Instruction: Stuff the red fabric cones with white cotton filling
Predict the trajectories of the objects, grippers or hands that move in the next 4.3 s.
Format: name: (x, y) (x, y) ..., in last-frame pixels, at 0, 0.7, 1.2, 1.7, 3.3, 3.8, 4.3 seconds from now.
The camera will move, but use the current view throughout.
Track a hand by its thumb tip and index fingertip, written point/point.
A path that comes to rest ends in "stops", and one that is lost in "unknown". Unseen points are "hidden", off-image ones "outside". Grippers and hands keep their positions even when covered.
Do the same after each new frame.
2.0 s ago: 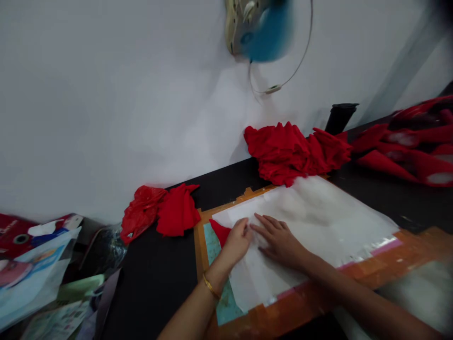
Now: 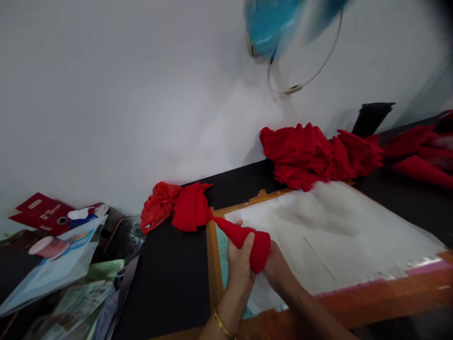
red fabric cone: (246, 241) (250, 239) (234, 238) (233, 236) (236, 245) (226, 241) (238, 248)
tuft of white cotton filling: (260, 258) (253, 249) (248, 244) (248, 238) hidden hidden hidden
left hand: (252, 231)/(240, 222) (255, 238)/(248, 232) (226, 223)/(227, 223) (225, 224)/(229, 222) (237, 235)/(244, 234) (223, 229)/(226, 222) (238, 233)/(236, 227)
right hand: (245, 244)/(241, 242) (247, 245)/(238, 237) (245, 242)/(240, 229) (257, 254)/(247, 241) unknown

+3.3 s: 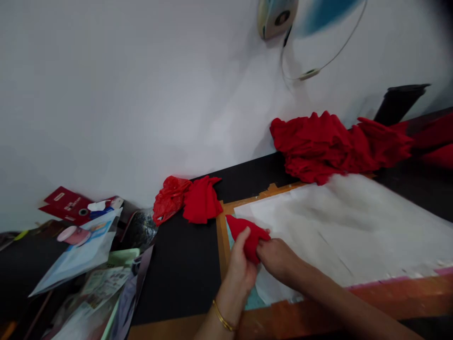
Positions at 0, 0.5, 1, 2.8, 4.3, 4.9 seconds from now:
red fabric cone: (248, 236) (241, 232) (253, 239) (261, 249) (247, 242) (250, 245)
left hand: (248, 227)/(254, 228) (234, 221)/(236, 215) (248, 226)/(246, 220) (266, 244)/(265, 234) (231, 218)/(236, 221) (239, 226)/(249, 233)

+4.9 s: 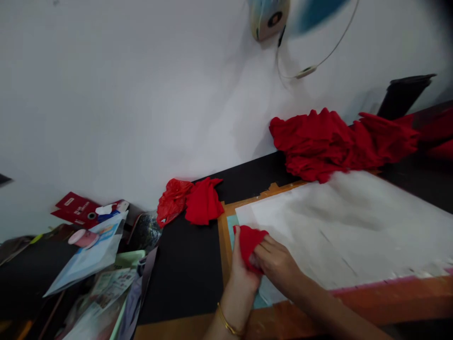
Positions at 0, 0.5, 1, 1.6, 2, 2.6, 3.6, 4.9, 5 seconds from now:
red fabric cone: (250, 245) (243, 233) (248, 238) (248, 240) (245, 231) (251, 253) (250, 252) (255, 244) (255, 244)
tuft of white cotton filling: (253, 259) (247, 237) hidden hidden hidden hidden hidden hidden hidden
left hand: (239, 226)/(249, 233) (229, 221)/(243, 221) (231, 225)/(247, 229) (234, 224)/(247, 225) (241, 220)/(247, 219) unknown
right hand: (252, 248)/(246, 252) (263, 261)/(247, 247) (264, 264)/(245, 251) (256, 259)/(242, 250) (260, 242)/(255, 240) (263, 262)/(254, 255) (261, 262)/(251, 255) (255, 246)/(252, 247) (255, 247)/(254, 248)

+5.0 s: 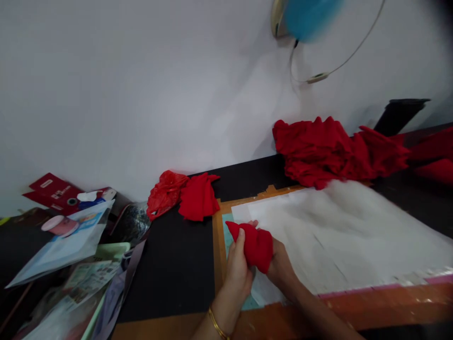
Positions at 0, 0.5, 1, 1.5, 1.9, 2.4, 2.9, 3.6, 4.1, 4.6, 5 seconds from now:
red fabric cone: (253, 245) (251, 240) (247, 243) (235, 239) (245, 239) (252, 230) (247, 238) (257, 244) (264, 246) (255, 236) (257, 236)
tuft of white cotton filling: hidden hidden hidden (244, 242) (247, 244) (250, 246) (255, 249) hidden hidden hidden hidden
left hand: (242, 227)/(251, 223) (244, 227)/(248, 223) (238, 228)/(246, 225) (222, 225)/(233, 223) (240, 231)/(243, 225) (238, 227)/(248, 223) (237, 228)/(245, 226) (251, 240)/(246, 230) (263, 242)/(257, 232) (252, 231)/(250, 228) (251, 230)/(251, 225)
right hand: (253, 248)/(252, 248) (252, 246)/(248, 240) (259, 249)/(255, 256) (268, 249)/(260, 239) (256, 261)/(240, 244) (267, 245)/(260, 239) (271, 261)/(257, 248) (271, 258)/(256, 247) (276, 265)/(263, 249) (271, 252)/(255, 242) (273, 251)/(257, 245)

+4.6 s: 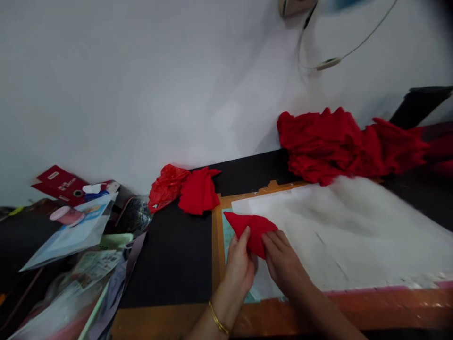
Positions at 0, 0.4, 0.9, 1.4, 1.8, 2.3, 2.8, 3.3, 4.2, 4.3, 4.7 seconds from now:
red fabric cone: (253, 231) (255, 232) (255, 230) (256, 224) (260, 230) (255, 232) (261, 234) (262, 236) (255, 242) (255, 244) (257, 246)
left hand: (250, 226)/(249, 223) (249, 225)/(250, 220) (246, 223)/(255, 224) (252, 224)/(249, 216) (249, 215)/(251, 211) (246, 215)/(247, 211) (248, 217)/(257, 217) (254, 225)/(260, 221) (257, 233)/(262, 229) (258, 235)/(261, 231) (269, 248)/(268, 240)
right hand: (269, 247)/(253, 237) (270, 246)/(255, 241) (261, 245)/(260, 251) (266, 245)/(263, 236) (272, 239)/(265, 230) (256, 258)/(253, 236) (261, 246)/(257, 231) (256, 244)/(254, 228) (251, 258)/(248, 236) (250, 262)/(247, 238) (255, 272)/(242, 254)

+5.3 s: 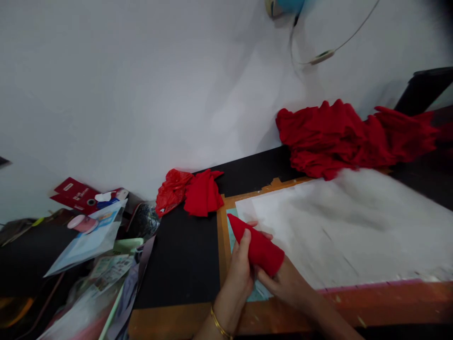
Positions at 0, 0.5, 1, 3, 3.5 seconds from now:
red fabric cone: (258, 246) (263, 245) (263, 249) (254, 255) (258, 255)
left hand: (246, 229)/(254, 224) (263, 237)/(262, 232) (256, 233)/(263, 235) (234, 230)/(250, 229) (245, 232)/(253, 224)
right hand: (259, 266)/(248, 242) (263, 267)/(251, 250) (261, 271)/(250, 255) unknown

